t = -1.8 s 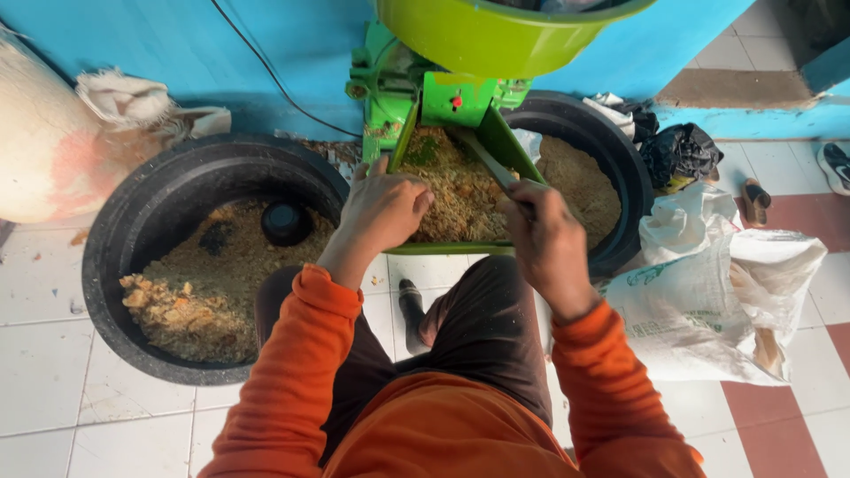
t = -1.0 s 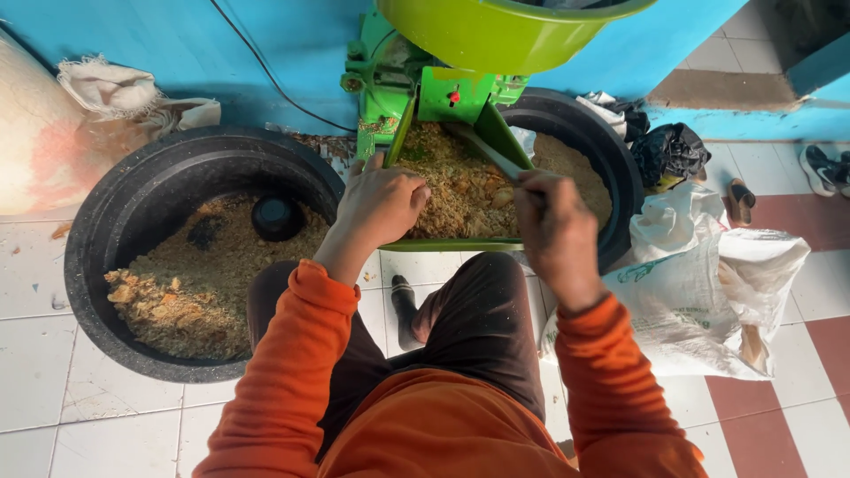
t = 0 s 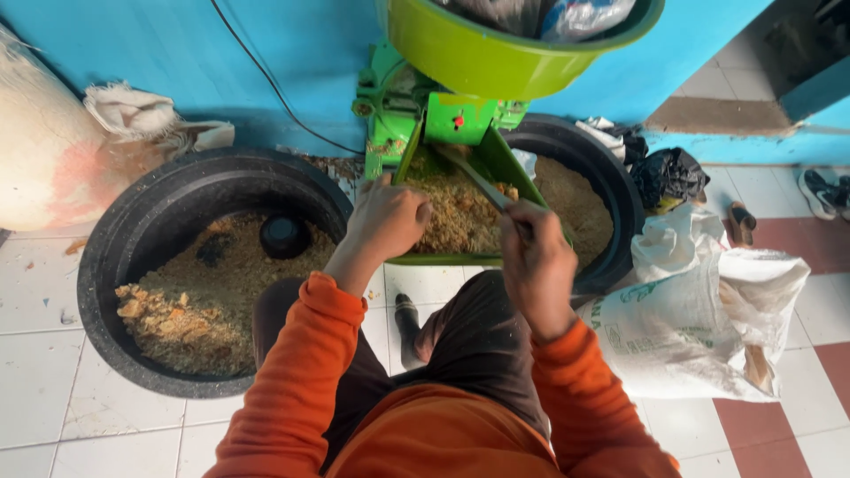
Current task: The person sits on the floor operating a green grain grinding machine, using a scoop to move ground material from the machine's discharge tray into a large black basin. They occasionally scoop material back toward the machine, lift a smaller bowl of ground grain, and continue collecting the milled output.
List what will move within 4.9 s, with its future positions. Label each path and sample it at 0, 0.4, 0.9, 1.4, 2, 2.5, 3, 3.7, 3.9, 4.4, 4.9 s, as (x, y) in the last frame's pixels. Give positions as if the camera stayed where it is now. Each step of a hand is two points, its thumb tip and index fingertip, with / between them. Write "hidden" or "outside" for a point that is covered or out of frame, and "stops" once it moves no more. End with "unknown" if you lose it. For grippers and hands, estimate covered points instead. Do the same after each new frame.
long flat wooden spatula: (490, 193) (503, 189) (529, 191) (580, 216) (517, 199) (491, 191) (499, 198) (507, 191) (500, 195) (503, 195) (499, 210)
left hand: (428, 207)/(426, 205) (425, 210)/(424, 207) (444, 219)/(440, 212) (442, 207)/(427, 208) (430, 225)/(423, 217) stops
right hand: (507, 221)/(519, 218) (524, 219)/(535, 215) (567, 218)/(582, 212) (615, 239)/(635, 235) (532, 224)/(546, 222) (515, 231)/(526, 225) (518, 228)/(531, 226) (531, 225)/(542, 224) (514, 234)/(525, 232) (516, 228)/(526, 225) (536, 237)/(549, 229)

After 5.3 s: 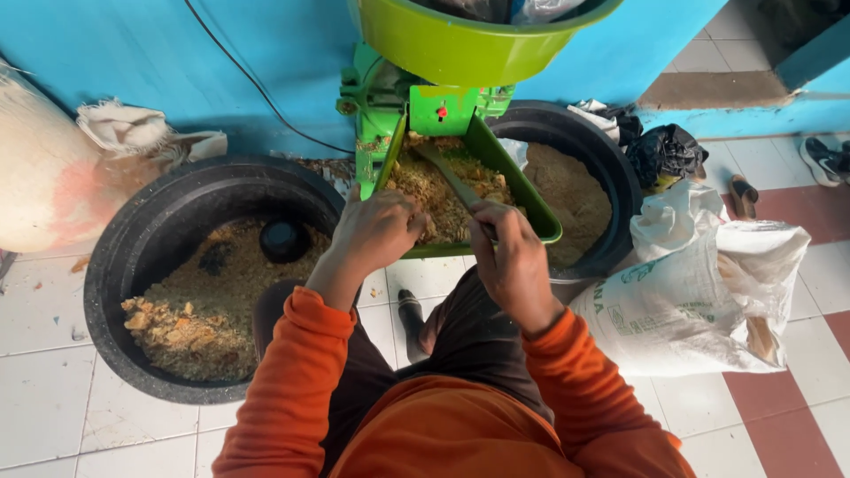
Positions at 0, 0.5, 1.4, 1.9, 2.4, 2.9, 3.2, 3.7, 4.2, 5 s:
long flat wooden spatula: (457, 185) (465, 192) (494, 189) (521, 190) (532, 191) (536, 192) (520, 185) (506, 178) (505, 193) (509, 214)
left hand: (424, 216)/(410, 220) (422, 218)/(412, 219) (426, 210)/(407, 209) (433, 208)/(415, 203) (429, 210)/(414, 200) (427, 211)/(411, 210) stops
right hand: (481, 232)/(487, 227) (479, 226)/(490, 223) (521, 223)/(533, 218) (559, 215)/(573, 210) (584, 219)/(598, 218) (578, 201)/(593, 196) (561, 205)/(579, 203) (529, 199)/(539, 197) (536, 222)/(548, 220) (539, 242)/(553, 237)

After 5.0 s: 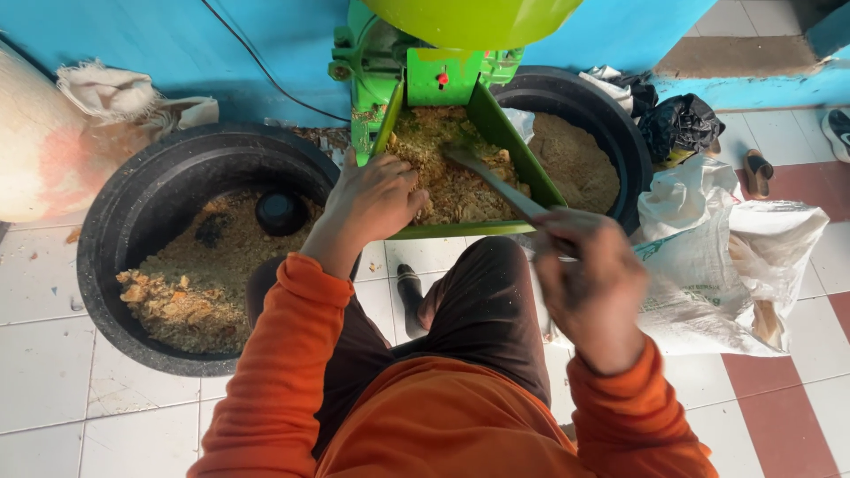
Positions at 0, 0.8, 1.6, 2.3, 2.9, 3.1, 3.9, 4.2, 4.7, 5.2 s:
long flat wooden spatula: (510, 194) (480, 151) (473, 152) (478, 148) (489, 168) (495, 160) (494, 155) (494, 152) (500, 158) (471, 147)
right hand: (543, 225)/(558, 221) (500, 196)/(507, 191) (498, 196)/(504, 190) (497, 186)/(503, 183) (523, 204)/(530, 200) (527, 203)/(535, 201) (525, 190)/(532, 186) (517, 186)/(523, 181) (526, 191)/(530, 181) (491, 186)/(495, 179)

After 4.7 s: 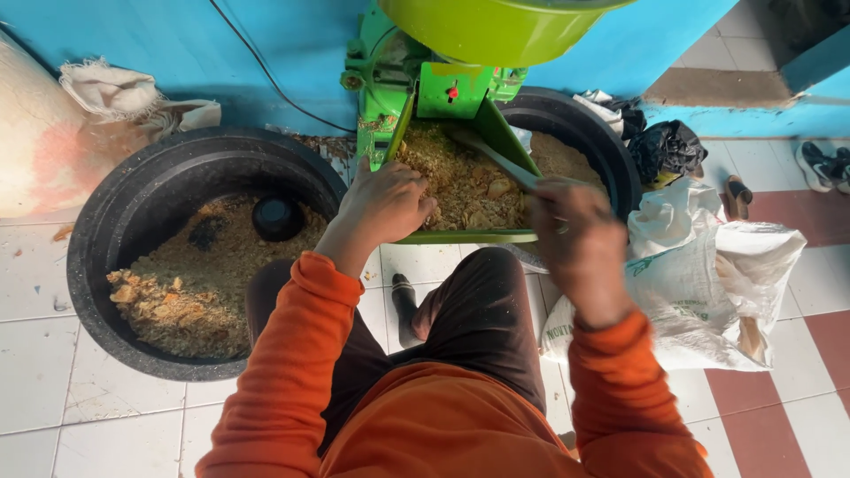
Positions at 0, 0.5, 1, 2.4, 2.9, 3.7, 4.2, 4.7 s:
long flat wooden spatula: (513, 169) (484, 157) (505, 167) (479, 192) (465, 180) (498, 178) (493, 167) (569, 162)
left hand: (431, 201)/(416, 194) (430, 200)/(417, 192) (429, 200)/(418, 190) (432, 198)/(420, 188) (434, 202)/(419, 191) (433, 201)/(417, 197) (432, 198)/(415, 197) (479, 197)/(483, 188)
right hand: (536, 200)/(541, 191) (501, 196)/(506, 189) (530, 201)/(537, 194) (517, 233)/(531, 226) (489, 231)/(501, 220) (525, 215)/(536, 210) (513, 198)/(520, 193) (653, 190)/(667, 187)

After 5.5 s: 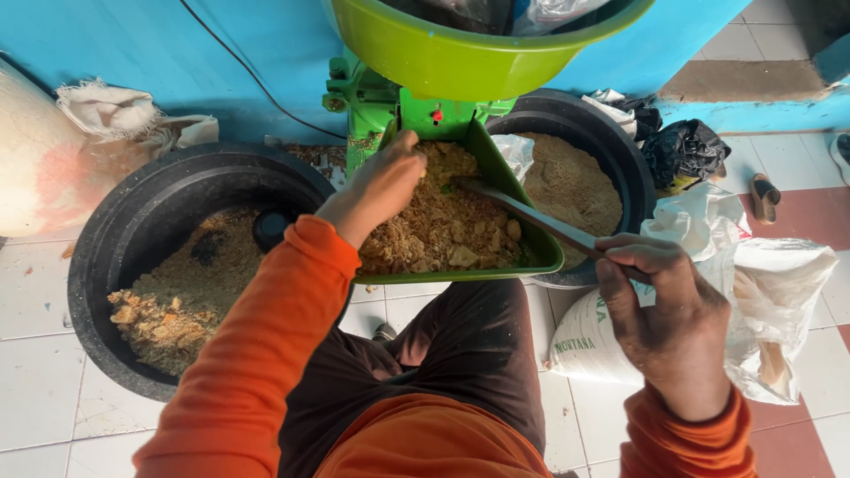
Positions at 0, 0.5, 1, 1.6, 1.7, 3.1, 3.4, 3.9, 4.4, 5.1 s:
long flat wooden spatula: (549, 222) (496, 207) (494, 212) (524, 252) (501, 248) (464, 210) (460, 208) (468, 212) (491, 221) (463, 204)
small tan chunk of dried feed: hidden (423, 165) (424, 156) (406, 155) (417, 149) hidden hidden hidden hidden hidden
left hand: (400, 173)/(414, 168) (401, 171)/(421, 162) (407, 169)/(418, 157) (410, 179)/(413, 168) (403, 186)/(405, 179) (412, 202)/(400, 191) (413, 203)/(404, 185) (413, 203)/(400, 192) stops
right hand: (604, 260)/(625, 250) (527, 253)/(539, 250) (505, 247)/(516, 244) (578, 289)/(594, 288) (546, 287)/(561, 285) (485, 251)/(491, 249) (474, 247)/(481, 242) (487, 250)/(493, 247) (526, 255)/(536, 255) (494, 238)/(504, 234)

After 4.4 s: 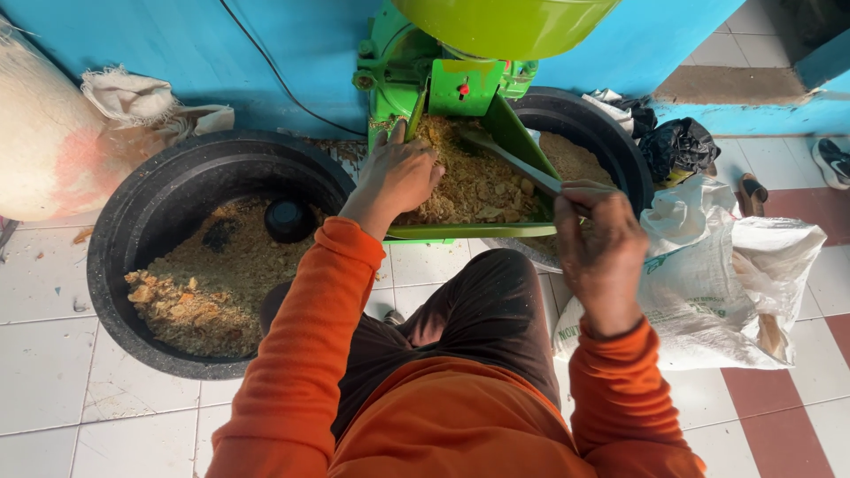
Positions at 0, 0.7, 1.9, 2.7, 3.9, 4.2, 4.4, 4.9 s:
long flat wooden spatula: (529, 170) (499, 158) (512, 161) (505, 164) stops
right hand: (561, 200)/(570, 199) (528, 189)/(538, 185) (551, 193)/(574, 178) (541, 186)/(561, 185) (532, 193)/(548, 191) (526, 193)/(541, 190) stops

